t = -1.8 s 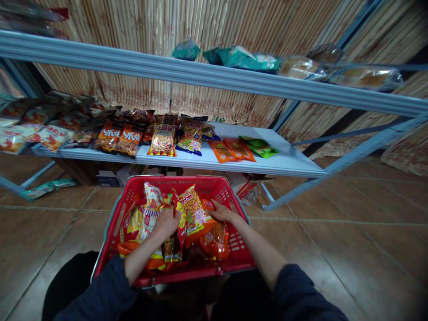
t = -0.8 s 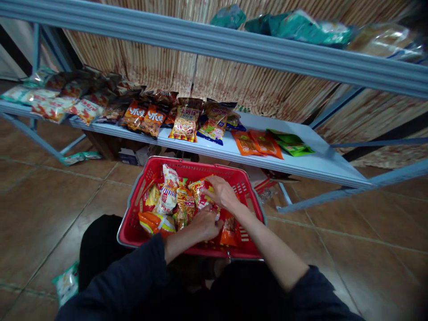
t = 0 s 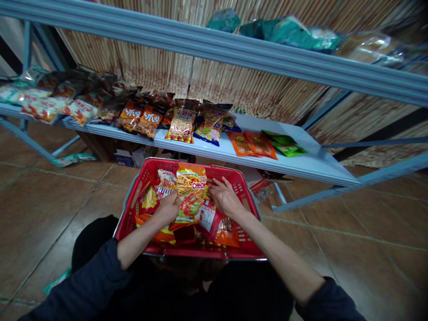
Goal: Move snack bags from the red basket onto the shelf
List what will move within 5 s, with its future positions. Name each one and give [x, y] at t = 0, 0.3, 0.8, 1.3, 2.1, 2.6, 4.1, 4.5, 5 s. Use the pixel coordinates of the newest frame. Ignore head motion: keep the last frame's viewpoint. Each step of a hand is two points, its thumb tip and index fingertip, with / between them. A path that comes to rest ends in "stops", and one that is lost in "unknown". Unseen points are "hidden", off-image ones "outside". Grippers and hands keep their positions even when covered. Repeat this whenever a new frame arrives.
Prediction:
yellow-orange Mimi snack bag: [190, 193] [190, 192] [198, 195] [206, 195] [203, 185] [203, 183] [222, 179] [234, 162] [239, 142]
left hand: [182, 198]/[185, 199] [190, 193]/[192, 191] [195, 177]/[195, 178] unknown
right hand: [211, 194]/[206, 193] [205, 190]/[200, 185] [208, 195]/[205, 186] [214, 189]/[210, 186] [213, 200]/[212, 183] [213, 203]/[210, 188] [237, 176]/[229, 176] [250, 156]/[240, 157] [248, 147]/[249, 141]

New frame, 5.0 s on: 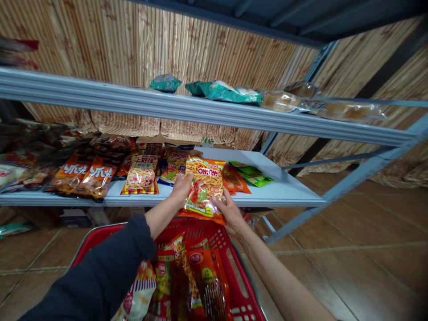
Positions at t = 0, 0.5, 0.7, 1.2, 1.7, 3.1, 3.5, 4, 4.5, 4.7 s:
yellow-orange Mimi snack bag: [203, 188] [195, 174] [201, 177] [205, 174] [208, 176] [203, 172] [203, 172] stops
small orange snack packet: [215, 181] [217, 180] [222, 179] [230, 177] [229, 181] stops
small orange snack packet: [235, 180] [235, 180] [242, 180] [252, 180] [248, 180] stops
left hand: [197, 172]/[198, 177] [191, 167]/[191, 169] [197, 169]/[197, 171] [202, 166]/[203, 165] [198, 171]/[195, 166] [173, 180]/[182, 170] [175, 183]/[180, 169] [171, 180]/[178, 174] [171, 184]/[178, 174] [173, 205]/[180, 199]
right hand: [211, 198]/[214, 184] [205, 185]/[204, 178] [210, 183]/[211, 177] [220, 177]/[221, 172] [207, 175]/[214, 161] [206, 173]/[210, 159] stops

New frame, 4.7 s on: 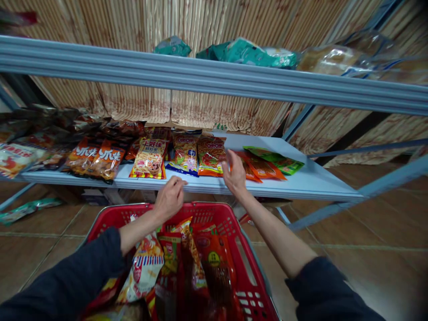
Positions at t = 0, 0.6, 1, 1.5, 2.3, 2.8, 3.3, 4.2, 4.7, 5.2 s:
yellow-orange Mimi snack bag: [191, 252] [190, 250] [197, 277] [171, 270] [181, 272] [185, 257] [185, 282] [199, 293] [183, 268] [184, 268]
left hand: [180, 190]/[189, 185] [175, 318]/[180, 305] [170, 275]/[177, 257] [171, 273]/[176, 263] [172, 315]/[174, 279] [158, 314]/[174, 274] outside/[191, 303] [179, 307]/[183, 271] [159, 257]/[164, 241] [162, 217]/[160, 209]
right hand: [223, 165]/[224, 153] [196, 255]/[194, 254] [209, 294]/[204, 264] [162, 312]/[157, 302] [198, 269]/[201, 250] [193, 286]/[208, 239] [216, 252]/[213, 249] [228, 234]/[206, 235] [205, 302]/[205, 275] [214, 293]/[207, 276]

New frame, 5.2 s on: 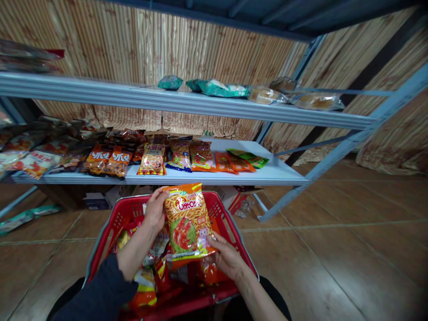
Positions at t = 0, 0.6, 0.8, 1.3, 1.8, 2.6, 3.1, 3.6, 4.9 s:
yellow-orange Mimi snack bag: [188, 223] [195, 223] [205, 201] [208, 154] [204, 156] stops
red snack packet with white label: [179, 272] [179, 272] [179, 272] [179, 272] [179, 272] [179, 272] [179, 272] [178, 269] [185, 256]
left hand: [172, 193]/[168, 190] [182, 186]/[175, 190] [186, 158]/[183, 163] [206, 168]/[199, 154] [204, 175]/[207, 163] [203, 174]/[205, 163] [201, 177]/[204, 171] [170, 289]/[174, 274] [162, 259]/[163, 245]
right hand: [207, 238]/[203, 234] [216, 234]/[210, 232] [221, 213]/[217, 211] [217, 163]/[216, 164] [211, 167]/[214, 158] [208, 168]/[211, 158] [212, 171]/[211, 161] [185, 258]/[183, 249] [196, 233]/[194, 235]

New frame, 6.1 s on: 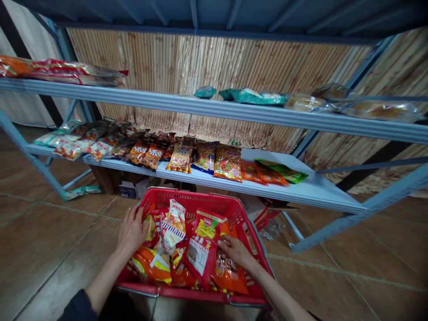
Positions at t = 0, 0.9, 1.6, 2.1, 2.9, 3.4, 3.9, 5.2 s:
large orange spicy-stick packet: [229, 263] [229, 263] [229, 263] [229, 263] [229, 263] [229, 263] [229, 263] [283, 270]
left hand: [146, 220]/[145, 209] [134, 222]/[137, 207] [158, 225]/[158, 210] [173, 225]/[172, 211] [171, 228]/[172, 212] [169, 227]/[172, 212] [168, 227]/[172, 212] [186, 223]/[181, 210]

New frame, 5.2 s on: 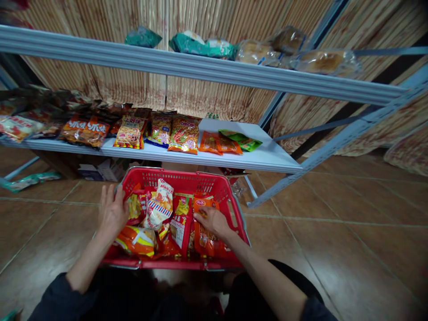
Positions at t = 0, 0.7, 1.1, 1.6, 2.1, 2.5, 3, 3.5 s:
large orange spicy-stick packet: [207, 227] [206, 226] [212, 214] [201, 189] [182, 187] [189, 195] [182, 187] [194, 203]
left hand: [126, 199]/[124, 187] [197, 215]/[191, 206] [203, 206]/[203, 209] [189, 189]/[187, 185] [188, 194]/[189, 194] [191, 196]/[190, 194] [191, 197]/[190, 192] [187, 201]/[187, 199]
right hand: [195, 215]/[198, 213] [209, 206]/[205, 204] [224, 185]/[218, 183] [216, 198]/[209, 197] [196, 221]/[191, 203] [208, 203]/[204, 201] [197, 219]/[190, 206] [213, 182]/[209, 180]

